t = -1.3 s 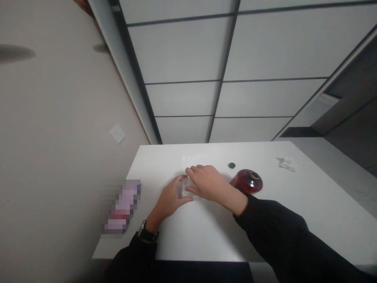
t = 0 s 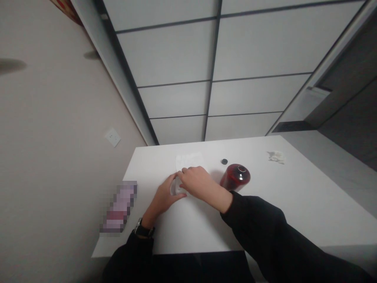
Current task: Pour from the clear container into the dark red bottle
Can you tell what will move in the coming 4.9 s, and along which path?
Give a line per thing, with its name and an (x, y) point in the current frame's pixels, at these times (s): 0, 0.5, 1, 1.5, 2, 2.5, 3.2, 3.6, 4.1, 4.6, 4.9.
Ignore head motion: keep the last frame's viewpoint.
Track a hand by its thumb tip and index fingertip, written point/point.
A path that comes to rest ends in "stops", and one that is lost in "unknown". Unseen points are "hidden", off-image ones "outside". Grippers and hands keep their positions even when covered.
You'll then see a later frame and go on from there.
white pump head with tube: hidden (190, 175) (196, 175) (195, 210) stops
white pump head with tube: hidden hidden hidden hidden hidden hidden hidden (204, 171) (212, 170) (203, 219) (198, 215)
left hand: (184, 192)/(181, 175) (187, 195)/(182, 174) (186, 195)/(183, 173) (186, 194)/(183, 173) (200, 195)/(196, 163) (198, 194)/(195, 162) (199, 192)/(192, 160) (198, 193)/(192, 160) (198, 193)/(193, 160) (187, 195)/(176, 163) (186, 197)/(176, 165)
right hand: (183, 183)/(181, 177) (194, 178)/(186, 175) (195, 179)/(193, 173) (198, 213)/(196, 207) (199, 185)/(200, 176) (204, 183)/(200, 177) (200, 184)/(198, 176) (206, 175)/(201, 171) (208, 173)/(206, 168) (206, 222)/(208, 220) (202, 221)/(205, 219)

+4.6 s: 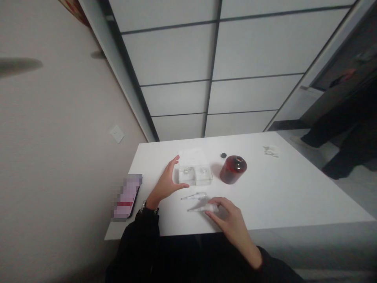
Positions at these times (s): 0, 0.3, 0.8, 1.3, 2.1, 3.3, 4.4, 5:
clear square bottle: (187, 175) (187, 175) (186, 173) (186, 183) (216, 193) (230, 192) stops
dark red bottle: (233, 169) (233, 169) (233, 166) (235, 194) (234, 202) stops
left hand: (190, 185)/(179, 157) (189, 187)/(178, 159) (185, 183)/(181, 168) (182, 194)/(175, 174) (203, 206)/(207, 177) (214, 204)/(221, 172) stops
right hand: (207, 206)/(209, 205) (204, 207)/(207, 205) (230, 178)/(250, 162) (225, 208)/(231, 183) (223, 218)/(229, 190) (221, 219)/(233, 183) (220, 218)/(237, 182) (221, 219)/(238, 183)

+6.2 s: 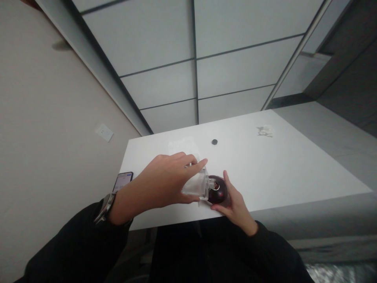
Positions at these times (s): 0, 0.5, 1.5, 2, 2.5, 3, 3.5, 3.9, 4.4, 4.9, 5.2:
left hand: (195, 195)/(204, 163) (194, 195)/(204, 163) (194, 193)/(198, 170) (194, 192)/(199, 170) (192, 194)/(199, 172) (193, 196)/(199, 172) (193, 194)/(200, 172) stops
right hand: (209, 207)/(224, 171) (209, 207)/(223, 170) (208, 207)/(223, 169) (208, 207)/(223, 170) (209, 206)/(224, 170) (210, 206)/(223, 170) (209, 205)/(218, 172) (209, 204)/(215, 175) stops

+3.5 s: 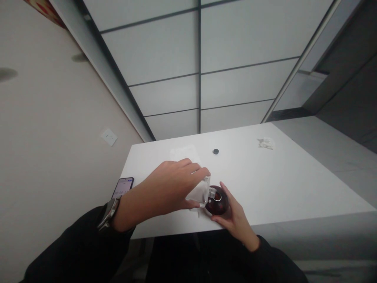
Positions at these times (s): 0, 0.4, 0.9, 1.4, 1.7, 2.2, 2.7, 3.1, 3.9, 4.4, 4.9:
clear square bottle: (199, 191) (200, 190) (200, 190) (202, 193) (201, 193) (203, 192) (204, 192) (205, 192) (209, 194) (211, 195) (212, 197)

